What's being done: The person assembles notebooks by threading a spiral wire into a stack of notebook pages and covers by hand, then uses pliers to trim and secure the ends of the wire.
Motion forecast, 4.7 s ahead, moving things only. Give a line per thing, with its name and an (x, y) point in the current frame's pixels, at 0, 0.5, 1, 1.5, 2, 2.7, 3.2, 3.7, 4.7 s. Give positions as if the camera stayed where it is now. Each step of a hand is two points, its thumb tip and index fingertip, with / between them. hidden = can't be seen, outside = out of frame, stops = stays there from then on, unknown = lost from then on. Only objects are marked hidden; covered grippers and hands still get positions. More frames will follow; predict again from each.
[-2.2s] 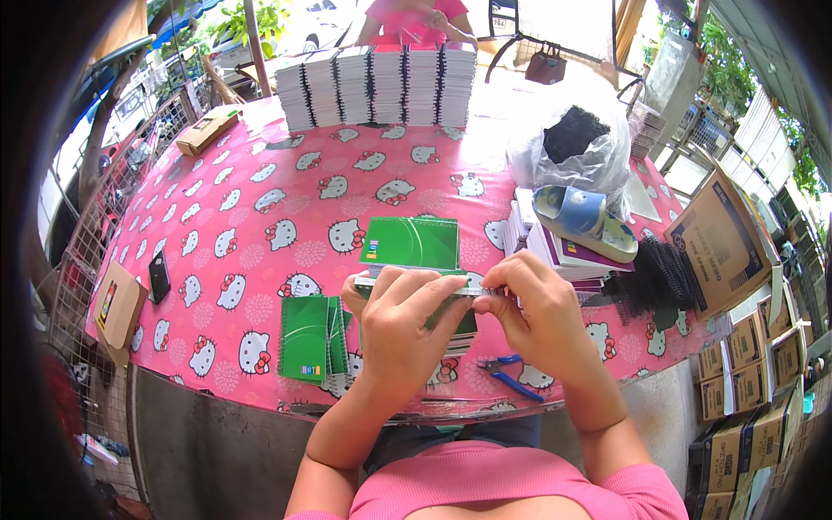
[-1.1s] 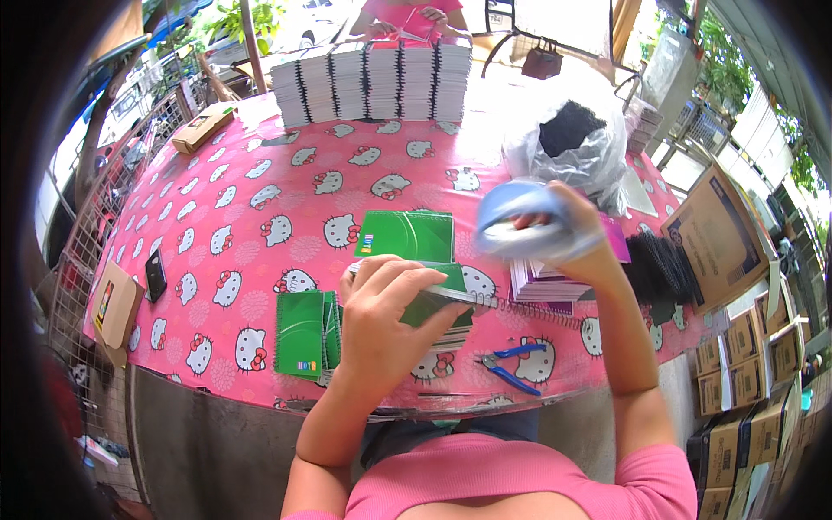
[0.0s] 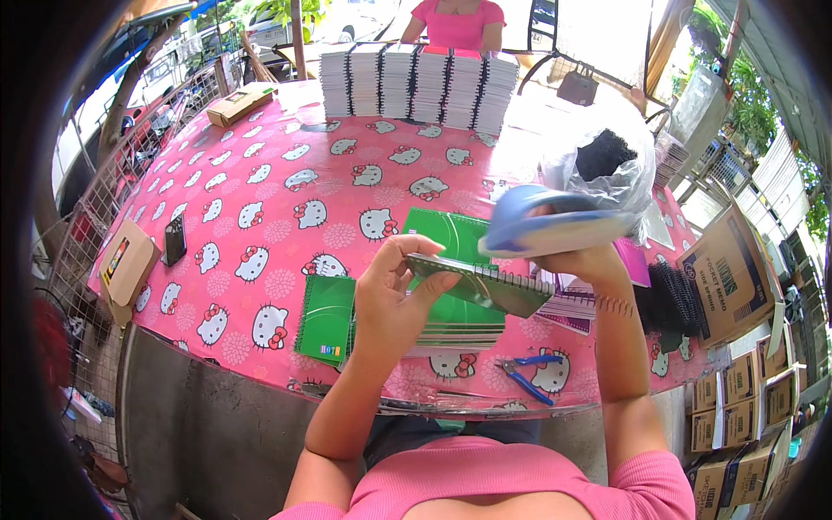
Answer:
blue slide sandal: (553, 224) (542, 233) (492, 227) (508, 219) (613, 220) (616, 226) stops
blue-handled cutting pliers: (524, 373) (524, 373) (524, 373) (524, 373) (524, 373) (535, 367) (500, 381) (542, 372) (542, 372)
green notebook: (477, 285) (480, 280) (482, 280) (484, 284) (482, 272) (449, 294) (453, 297) (315, 317) (339, 315)
green notebook: (455, 311) (455, 311) (455, 311) (455, 311) (455, 311) (455, 311) (455, 311) (455, 311) (478, 291)
black spiral wire: (553, 290) (513, 276) (489, 265) (487, 266) (483, 272) (486, 298) (492, 302) (321, 300) hidden
left hand: (454, 275)/(435, 245) (453, 271)/(433, 235) (437, 268)/(427, 237) (430, 272)/(421, 240) (472, 297)/(458, 284) (474, 345)/(465, 338) (470, 346)/(471, 342) (298, 279)/(300, 259) (476, 285)/(478, 273)
right hand: (528, 261)/(522, 230) (520, 262)/(510, 220) (511, 258)/(500, 215) (493, 251)/(484, 213) (625, 250)/(641, 241) (531, 381)/(545, 354) (509, 382)/(489, 377) (521, 335)/(531, 306) (605, 291)/(614, 287)

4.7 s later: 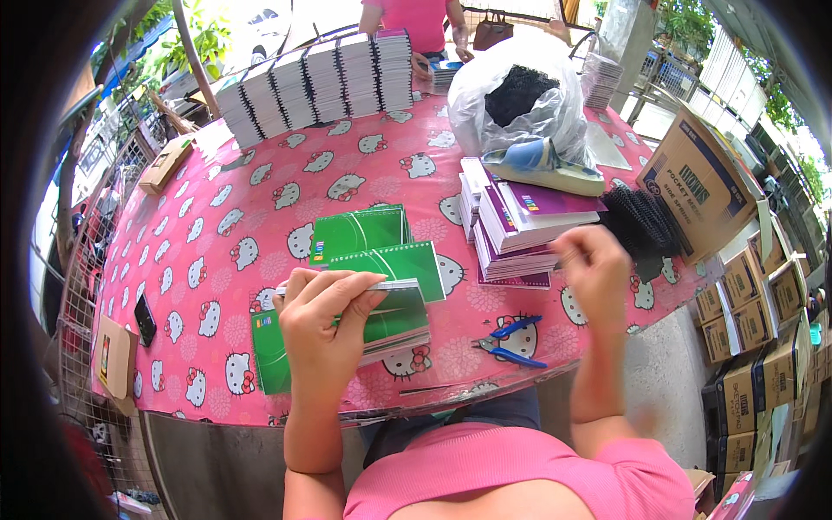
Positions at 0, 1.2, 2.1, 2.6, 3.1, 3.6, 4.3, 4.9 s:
blue slide sandal: (541, 166) (541, 166) (541, 166) (541, 166) (535, 160) (582, 130) (424, 232) (457, 172)
green notebook: (370, 298) (344, 294) (358, 288) (354, 289) (360, 296) (361, 297) (371, 303) (383, 288)
black spiral wire: (562, 253) (443, 239) (434, 264) (428, 269) (475, 276) (470, 282) (447, 285) (392, 265)
left hand: (381, 286)/(379, 273) (381, 283)/(364, 269) (390, 286)/(374, 262) (388, 288)/(371, 266) (392, 294)/(376, 277) (395, 298)/(374, 278) (368, 290)/(332, 246) (327, 297)/(305, 261)
right hand: (553, 242)/(563, 235) (435, 257)/(426, 233) (424, 274)/(427, 258) (408, 277)/(415, 268) (544, 179)/(567, 163) (522, 182)/(524, 142) (436, 240)/(435, 213) (450, 212)/(445, 169)

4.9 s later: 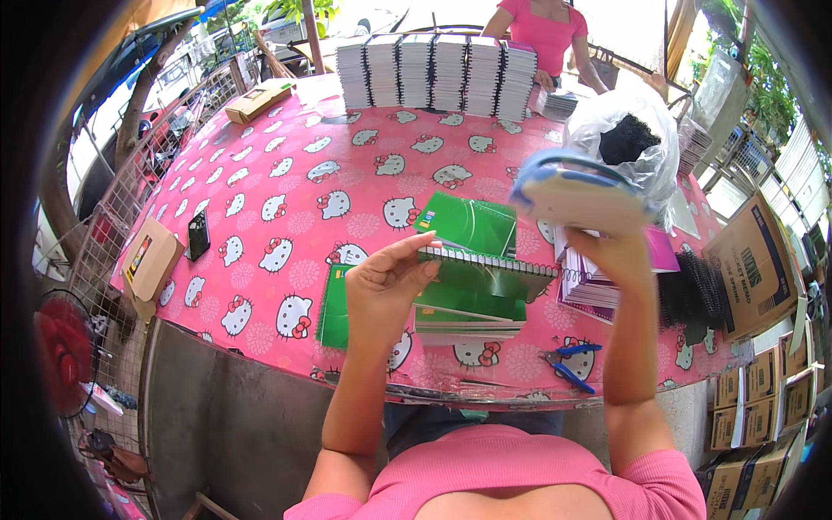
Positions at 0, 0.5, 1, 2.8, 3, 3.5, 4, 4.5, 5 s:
blue slide sandal: (581, 195) (629, 225) stops
blue-handled cutting pliers: (568, 363) (568, 363) (543, 352) (588, 342) stops
green notebook: (485, 277) (456, 243) (468, 274) (347, 293) stops
green notebook: (471, 305) (471, 305) (471, 305) (466, 285) (469, 283) (476, 279) (478, 276) (472, 282) (483, 272)
black spiral wire: (491, 260) (492, 249) (492, 288) (376, 292) stops
left hand: (435, 270)/(421, 230) (469, 315)/(478, 308) (491, 328)/(480, 318) unknown
right hand: (565, 227)/(575, 189) (638, 278)/(664, 257) (537, 375)/(552, 330) (503, 290)/(513, 263) (506, 286)/(512, 260) (511, 288)/(524, 260) (512, 281)/(523, 257) (499, 298)/(513, 275) (662, 279)/(669, 276)

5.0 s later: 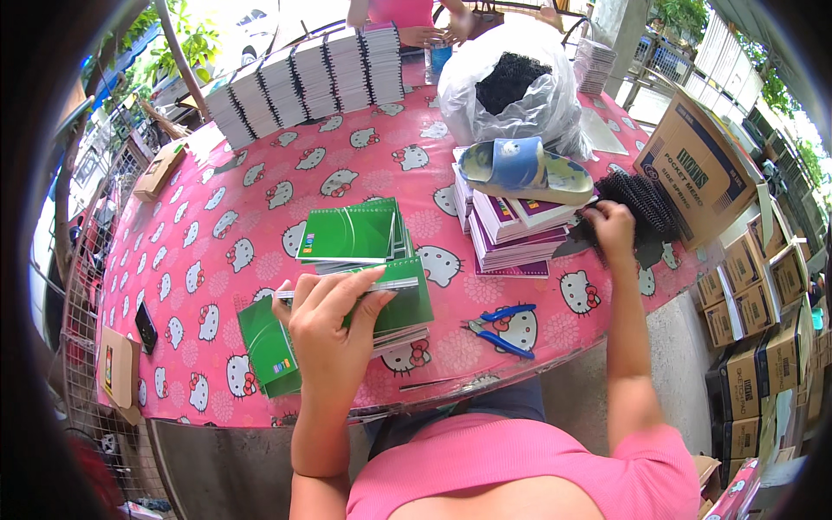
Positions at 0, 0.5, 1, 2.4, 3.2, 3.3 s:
blue slide sandal: (525, 170) (525, 170) (525, 170) (525, 170) (545, 102) (522, 155)
green notebook: (358, 289) (342, 296) (337, 305) stops
black spiral wire: (593, 208) (526, 226) (466, 267) (419, 282) (461, 296) (464, 293)
right hand: (590, 211)/(597, 205) (526, 233)/(517, 220) (446, 288)/(443, 266) (406, 286)/(413, 270) (533, 171)/(530, 135) (495, 193)/(479, 152)

